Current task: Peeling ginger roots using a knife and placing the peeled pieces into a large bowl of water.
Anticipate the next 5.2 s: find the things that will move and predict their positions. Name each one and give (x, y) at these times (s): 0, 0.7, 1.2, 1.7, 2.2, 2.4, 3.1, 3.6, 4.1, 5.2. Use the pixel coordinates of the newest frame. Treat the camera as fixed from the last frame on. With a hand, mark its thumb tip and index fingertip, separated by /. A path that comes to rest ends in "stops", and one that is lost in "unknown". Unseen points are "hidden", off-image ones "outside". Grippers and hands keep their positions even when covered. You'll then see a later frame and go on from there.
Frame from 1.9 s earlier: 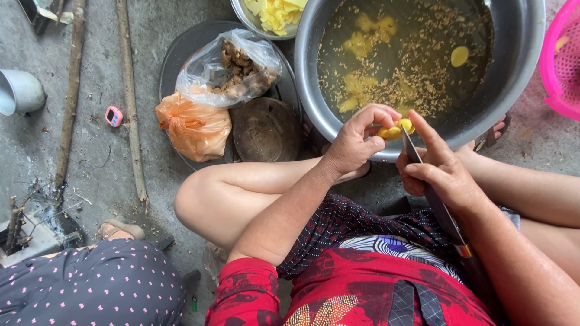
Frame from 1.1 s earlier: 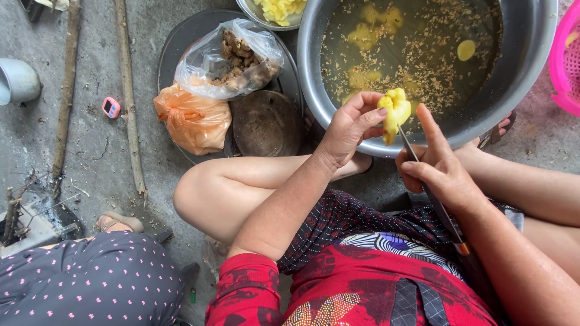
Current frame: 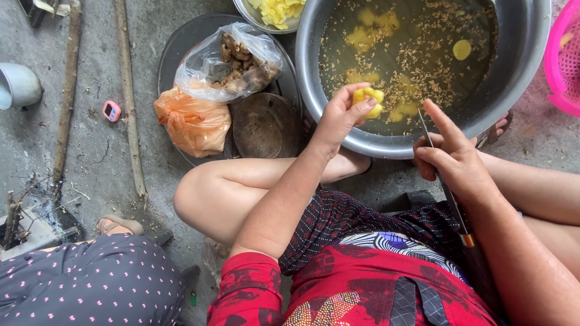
kitchen knife with dark handle: (457, 214) (458, 212) (449, 214) (448, 212) (450, 219) (454, 221) (452, 226) (453, 226) (450, 225) (459, 220)
peeled tapered ginger piece: (369, 101) (380, 100) (387, 99) (368, 114) (379, 111) (381, 102) (380, 100) (381, 100) (387, 107) (391, 50)
left hand: (372, 105)/(369, 85) (391, 78)/(395, 70) (400, 88)/(382, 89) (371, 94)/(359, 98) (381, 106)/(374, 100) (384, 114)/(371, 81) (383, 116)/(372, 66) (383, 115)/(376, 69) (386, 110)/(387, 79) (365, 84)/(367, 81)
right hand: (422, 153)/(427, 101) (420, 151)/(422, 116) (407, 156)/(423, 102) (407, 156)/(413, 107) (406, 164)/(406, 115) (409, 165)/(408, 115) (406, 173)/(404, 124) (407, 173)/(403, 122) (402, 169)/(406, 121) (424, 159)/(437, 109)

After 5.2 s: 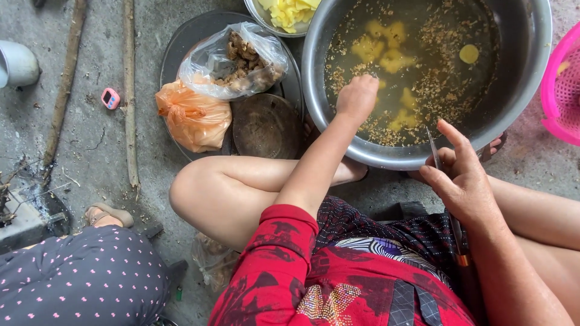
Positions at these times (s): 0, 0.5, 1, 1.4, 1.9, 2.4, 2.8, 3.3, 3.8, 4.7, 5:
peeled branched ginger piece: hidden hidden (405, 99) (400, 130) (401, 135) (407, 142) (442, 124) (440, 131) (417, 129) (412, 130) (417, 126)
left hand: (368, 93)/(370, 89) (374, 94)/(376, 82) (395, 100)/(403, 93) (388, 151)/(398, 120) (397, 162)/(400, 132) (389, 160)/(406, 137) (385, 90)/(392, 73) (399, 102)/(407, 98) (408, 148)/(409, 123) (408, 147)/(409, 123) (400, 127)/(410, 119)
right hand: (426, 173)/(441, 125) (426, 170)/(439, 125) (423, 172)/(439, 123) (408, 180)/(429, 122) (412, 179)/(432, 127) (420, 172)/(416, 129) (439, 165)/(452, 117) (436, 172)/(448, 125) (437, 165)/(437, 115) (418, 173)/(447, 116) (422, 169)/(453, 113)

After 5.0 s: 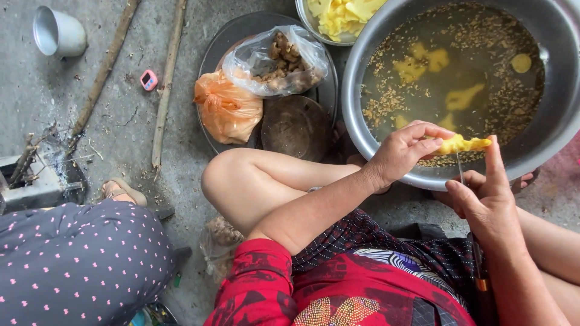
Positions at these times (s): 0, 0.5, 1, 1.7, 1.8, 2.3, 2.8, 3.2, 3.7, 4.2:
kitchen knife with dark handle: (478, 260) (476, 259) (475, 258) (474, 259) (474, 256) (476, 255) (477, 255) (486, 243) (451, 186) (487, 251)
peeled branched ginger piece: (456, 145) (447, 140) (440, 143) (435, 148) (437, 145) (432, 149) (434, 151) (419, 140) (414, 134) (421, 135)
left hand: (437, 144)/(448, 138) (431, 161)/(440, 127) (424, 155)/(434, 133) (433, 155)/(434, 135) (433, 156)/(435, 135) (433, 158)/(433, 140) (425, 161)/(436, 145) (412, 148)/(419, 134) (406, 138)/(410, 125) (416, 141)/(417, 125)
right hand: (453, 189)/(493, 138) (448, 190)/(485, 140) (444, 190)/(480, 142) (439, 187)/(464, 147) (440, 188)/(465, 146) (441, 186)/(456, 150) (444, 189)/(459, 149) (464, 167)/(465, 136) (429, 137)/(438, 132) (461, 172)/(483, 127)

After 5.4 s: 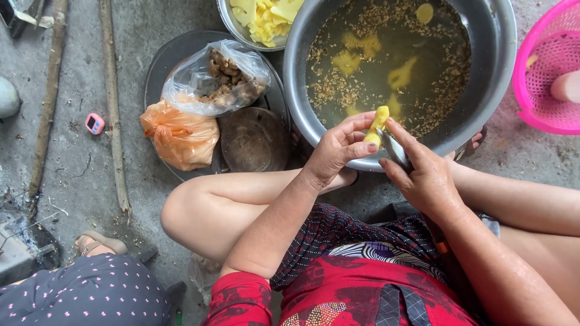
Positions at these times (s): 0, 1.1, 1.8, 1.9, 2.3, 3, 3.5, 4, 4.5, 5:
kitchen knife with dark handle: (433, 226) (429, 226) (431, 226) (434, 222) (434, 218) (434, 215) (435, 165) (436, 184) (427, 225) (436, 222)
peeled branched ginger piece: (377, 127) (371, 120) (371, 126) (372, 126) (372, 132) (371, 134) (365, 130) (355, 121) (366, 117) (385, 117)
left hand: (382, 151)/(380, 124) (356, 142)/(364, 114) (361, 133)/(367, 111) (364, 136)/(367, 113) (365, 139)/(368, 118) (369, 142)/(366, 126) (366, 131)/(361, 126) (350, 116)/(352, 117) (358, 117)/(353, 113) (361, 127)/(361, 110)
right hand: (382, 165)/(389, 119) (380, 171)/(396, 119) (384, 169)/(402, 116) (387, 164)/(408, 111) (391, 158)/(402, 113) (391, 154)/(395, 117) (401, 113)/(408, 96) (396, 120)/(396, 97) (381, 161)/(382, 115) (418, 153)/(405, 134)

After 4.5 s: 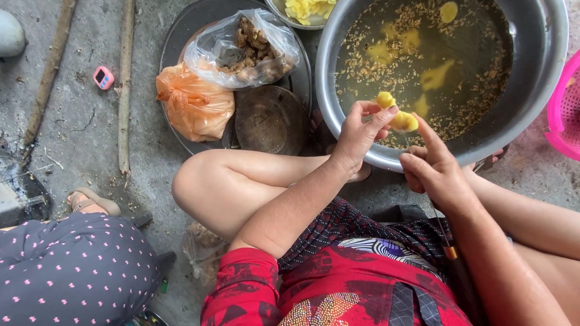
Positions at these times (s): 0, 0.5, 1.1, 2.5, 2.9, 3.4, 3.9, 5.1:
kitchen knife with dark handle: (442, 230) (454, 227) (450, 228) (446, 234) (445, 234) (465, 194) (459, 162) (439, 228)
peeled branched ginger piece: (397, 114) (418, 117) (402, 113) (392, 116) (394, 121) (389, 113) (387, 107) (384, 105)
left hand: (391, 112)/(382, 109) (391, 123)/(393, 106) (392, 122)/(391, 110) (390, 120)/(381, 109) (388, 121)/(381, 116) (381, 117)/(373, 110) (379, 112)/(369, 106) (384, 108)/(363, 93)
right hand: (405, 161)/(412, 115) (448, 157)/(434, 136) (435, 158)/(420, 119) (407, 172)/(420, 125) (408, 169)/(411, 132) (440, 125)/(443, 97) (434, 105)/(443, 89) (401, 158)/(405, 117)

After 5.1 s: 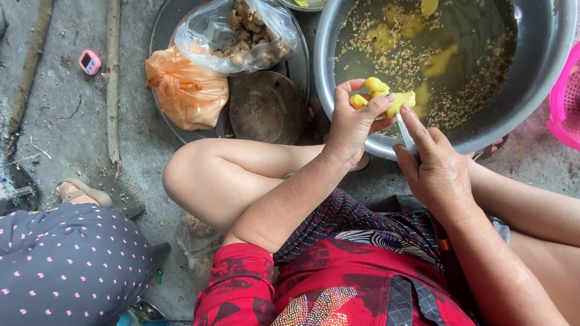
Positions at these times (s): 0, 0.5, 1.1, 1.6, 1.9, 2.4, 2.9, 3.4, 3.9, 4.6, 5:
kitchen knife with dark handle: (438, 225) (455, 211) (459, 176) (439, 225) (443, 226) (441, 224) (443, 224) (442, 231) (441, 231) (444, 226) (459, 154)
peeled branched ginger piece: (385, 98) (383, 98) (385, 98) (387, 99) (389, 99) (393, 97) (393, 100) (394, 105) (395, 109) (390, 108) (395, 103)
left hand: (385, 101)/(364, 85) (375, 96)/(362, 90) (375, 101)/(361, 89) (389, 104)/(367, 87) (385, 105)/(370, 87) (386, 104)/(372, 89) (390, 108)/(380, 80) (382, 108)/(385, 80) (382, 102)/(389, 87) (379, 108)/(380, 87) (386, 119)/(381, 68)
right hand: (401, 152)/(406, 110) (427, 133)/(433, 93) (432, 99)/(443, 71) (401, 153)/(407, 110) (413, 151)/(411, 110) (415, 149)/(415, 108) (419, 147)/(417, 109) (406, 158)/(416, 109) (400, 161)/(414, 113) (403, 155)/(412, 116) (443, 92)/(449, 76)

